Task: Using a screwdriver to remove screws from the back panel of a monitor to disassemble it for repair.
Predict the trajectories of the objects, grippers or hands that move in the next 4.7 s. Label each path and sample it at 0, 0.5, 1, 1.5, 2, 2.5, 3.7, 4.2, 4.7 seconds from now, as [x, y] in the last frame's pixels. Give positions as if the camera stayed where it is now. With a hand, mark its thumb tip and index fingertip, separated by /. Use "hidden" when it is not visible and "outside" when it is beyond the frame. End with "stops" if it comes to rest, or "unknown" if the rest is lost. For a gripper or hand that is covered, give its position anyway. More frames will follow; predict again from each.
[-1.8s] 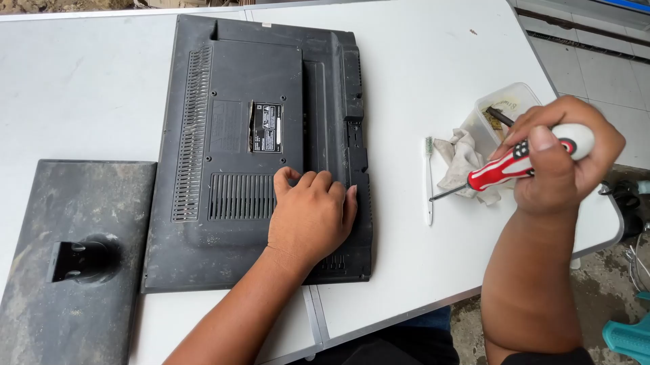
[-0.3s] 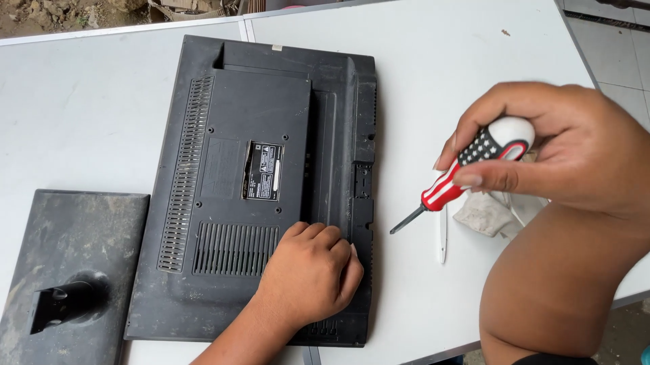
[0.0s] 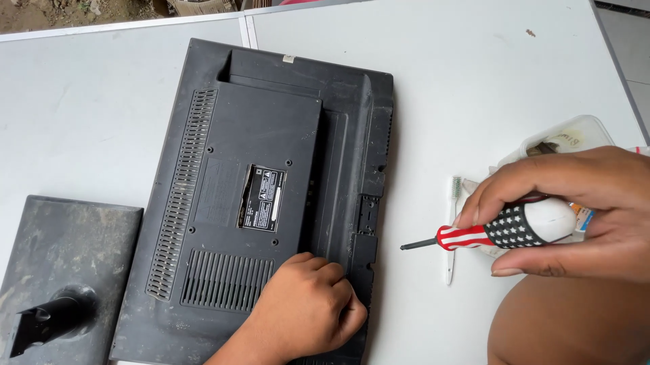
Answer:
black monitor: [259, 208] [268, 194] [257, 214] [252, 229] [278, 220] [351, 204] [326, 212] [311, 216] [311, 216]
stars-and-stripes screwdriver: [487, 234] [517, 197] [512, 157] [488, 196] [511, 202] [623, 249] [426, 328] [307, 340] [282, 350]
left hand: [351, 293]/[333, 308] [346, 309]/[327, 316] [388, 307]/[335, 309] [358, 318]/[334, 318] [346, 338]/[330, 332] [294, 329]/[301, 298] [304, 331]/[285, 292] [280, 310]/[275, 287] [279, 310]/[269, 289]
right hand: [495, 278]/[478, 217] [529, 212]/[505, 166] [504, 165]/[493, 122] [482, 204]/[465, 163] [505, 214]/[492, 166] [622, 255]/[617, 213] [434, 333]/[435, 302] [303, 343]/[301, 314] outside/[281, 342]

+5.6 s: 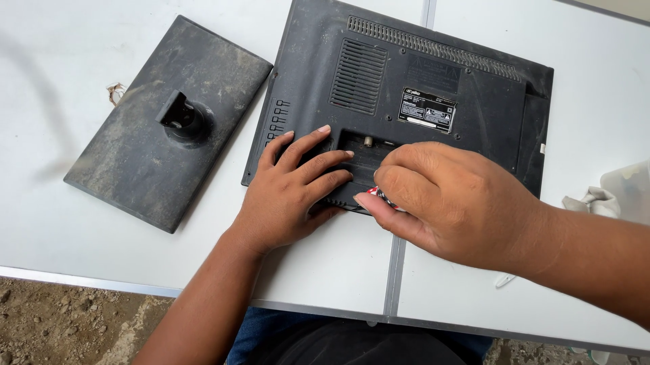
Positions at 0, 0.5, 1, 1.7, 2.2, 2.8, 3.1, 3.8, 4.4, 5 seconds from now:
stars-and-stripes screwdriver: [380, 195] [375, 194] [388, 189] [416, 197] [435, 193] [375, 202] [390, 193] [374, 196] [373, 201] [388, 182]
right hand: [367, 202]/[392, 191] [354, 207]/[418, 182] [400, 209]/[425, 186] [425, 211]/[417, 191] [425, 201]/[418, 175] [395, 212]/[422, 216] [390, 196]/[425, 198] [415, 198]/[413, 206] [383, 221]/[361, 190] [442, 174]/[377, 207]

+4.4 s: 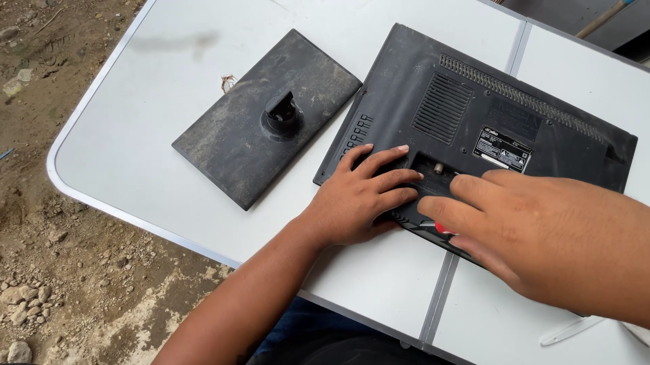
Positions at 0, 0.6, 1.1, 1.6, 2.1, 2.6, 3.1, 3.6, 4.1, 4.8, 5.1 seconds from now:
stars-and-stripes screwdriver: [443, 227] [461, 213] [456, 215] [456, 218] [446, 231] [447, 231] [450, 231] [457, 227] [455, 227] [444, 228] [440, 229]
right hand: [451, 247]/[433, 214] [520, 216]/[446, 234] [547, 231]/[453, 234] [538, 240]/[451, 241] [467, 232]/[438, 217] [441, 253]/[454, 202] [440, 241]/[416, 180] [427, 253]/[449, 178] [426, 240]/[483, 194] [517, 236]/[458, 236] [451, 233]/[469, 214]

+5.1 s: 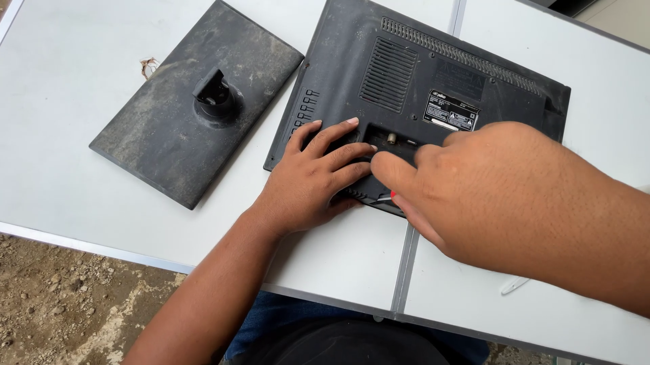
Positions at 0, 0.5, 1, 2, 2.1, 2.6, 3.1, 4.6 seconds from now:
stars-and-stripes screwdriver: [393, 196] [418, 178] [403, 195] [410, 188] [404, 194] [416, 203] [503, 246] [418, 202]
left hand: [356, 202]/[370, 165] [359, 199]/[369, 168] [356, 202]/[370, 163] [359, 200]/[369, 169] [360, 200]/[370, 167] [362, 204]/[371, 169] [372, 190]/[378, 191] [372, 197]/[380, 174]
right hand: [404, 199]/[420, 177] [471, 170]/[376, 180] [429, 222]/[361, 154] [394, 228]/[394, 129] [402, 191]/[445, 160] [481, 188]/[444, 186] [518, 243]/[522, 241] [479, 210]/[443, 205]

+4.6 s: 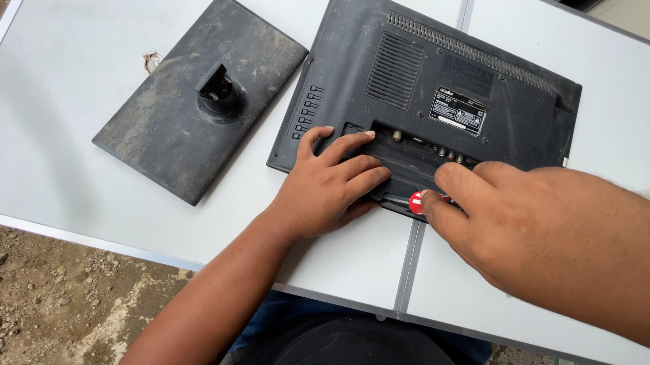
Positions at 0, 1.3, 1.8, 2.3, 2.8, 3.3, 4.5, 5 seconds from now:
stars-and-stripes screwdriver: [422, 202] [436, 178] [448, 170] [578, 182] [583, 210] [591, 281] [443, 260] [454, 263]
left hand: [376, 196]/[384, 173] [387, 192]/[391, 182] [384, 195]/[378, 205] [382, 192]/[388, 203] [384, 211]/[386, 206] [380, 205]/[391, 204] [450, 272]/[441, 258] [443, 262]/[449, 249]
right hand: [486, 211]/[448, 206] [435, 188]/[438, 189] [443, 187]/[450, 175] [562, 200]/[532, 162] [563, 229]/[546, 186] [580, 296]/[557, 249] [427, 273]/[443, 267] [440, 268]/[447, 261]

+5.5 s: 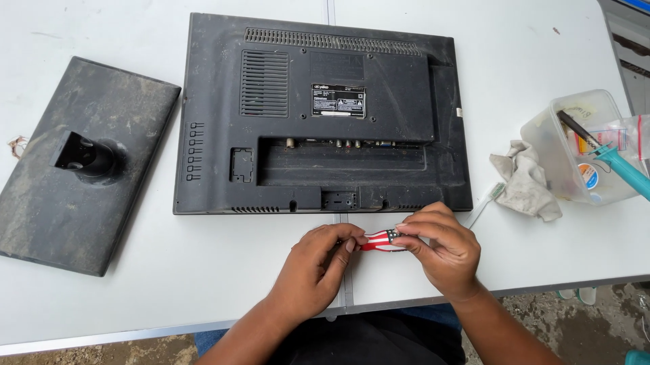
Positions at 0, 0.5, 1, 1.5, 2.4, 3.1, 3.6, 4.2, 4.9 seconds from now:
stars-and-stripes screwdriver: [382, 240] [381, 246] [384, 249] [384, 249] [384, 238] [508, 201] [441, 184] [423, 180] [424, 193]
small screw: hidden [430, 216] [587, 168] [597, 157] hidden hidden hidden hidden hidden
left hand: [348, 245]/[362, 236] [351, 255]/[370, 247] [350, 261]/[372, 255] [349, 263]/[373, 258] [342, 260]/[376, 247] [322, 220]/[326, 182] [373, 207]/[382, 180] stops
right hand: [393, 242]/[402, 227] [444, 226]/[477, 180] [585, 177]/[598, 173] [605, 165]/[608, 153] [393, 253]/[392, 224] [545, 210]/[540, 170] [445, 195]/[472, 148] [413, 192]/[434, 153] [404, 196]/[454, 166]

